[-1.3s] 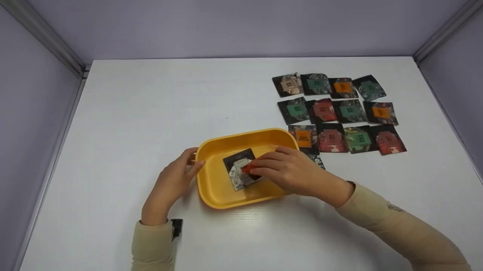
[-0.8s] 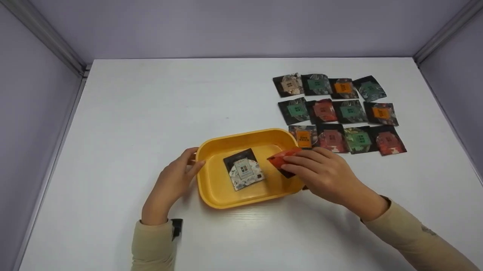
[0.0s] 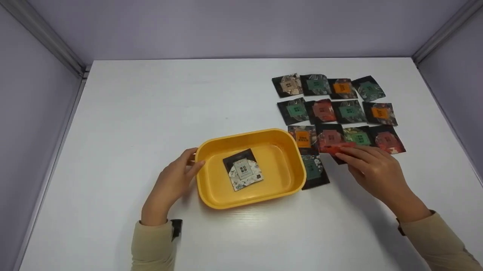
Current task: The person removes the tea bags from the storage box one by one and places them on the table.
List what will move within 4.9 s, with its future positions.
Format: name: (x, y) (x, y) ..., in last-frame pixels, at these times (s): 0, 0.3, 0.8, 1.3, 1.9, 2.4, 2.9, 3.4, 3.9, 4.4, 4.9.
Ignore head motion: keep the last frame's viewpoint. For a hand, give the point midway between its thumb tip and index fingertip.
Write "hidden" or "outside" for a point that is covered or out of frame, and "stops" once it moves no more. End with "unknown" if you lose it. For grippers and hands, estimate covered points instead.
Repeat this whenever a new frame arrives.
red and black tea bag: (339, 151) (340, 155) stops
white and black tea bag: (243, 169) (243, 169) (243, 169) (243, 169) (243, 169) (243, 169) (243, 169) (241, 170) (242, 171) (260, 173) (316, 158)
right hand: (338, 158) (341, 162) (338, 171) (338, 173) (319, 169) (284, 175) (252, 177) (248, 174) (247, 172) (263, 172) (326, 158)

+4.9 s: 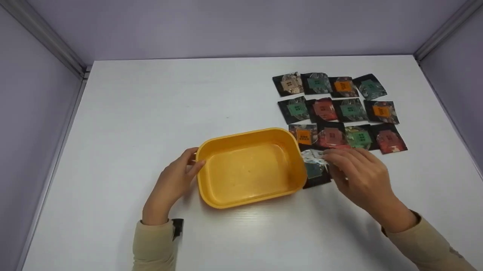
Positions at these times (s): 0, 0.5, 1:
white and black tea bag: (316, 157) (357, 145) (362, 152)
right hand: (326, 157) (367, 149) (366, 157)

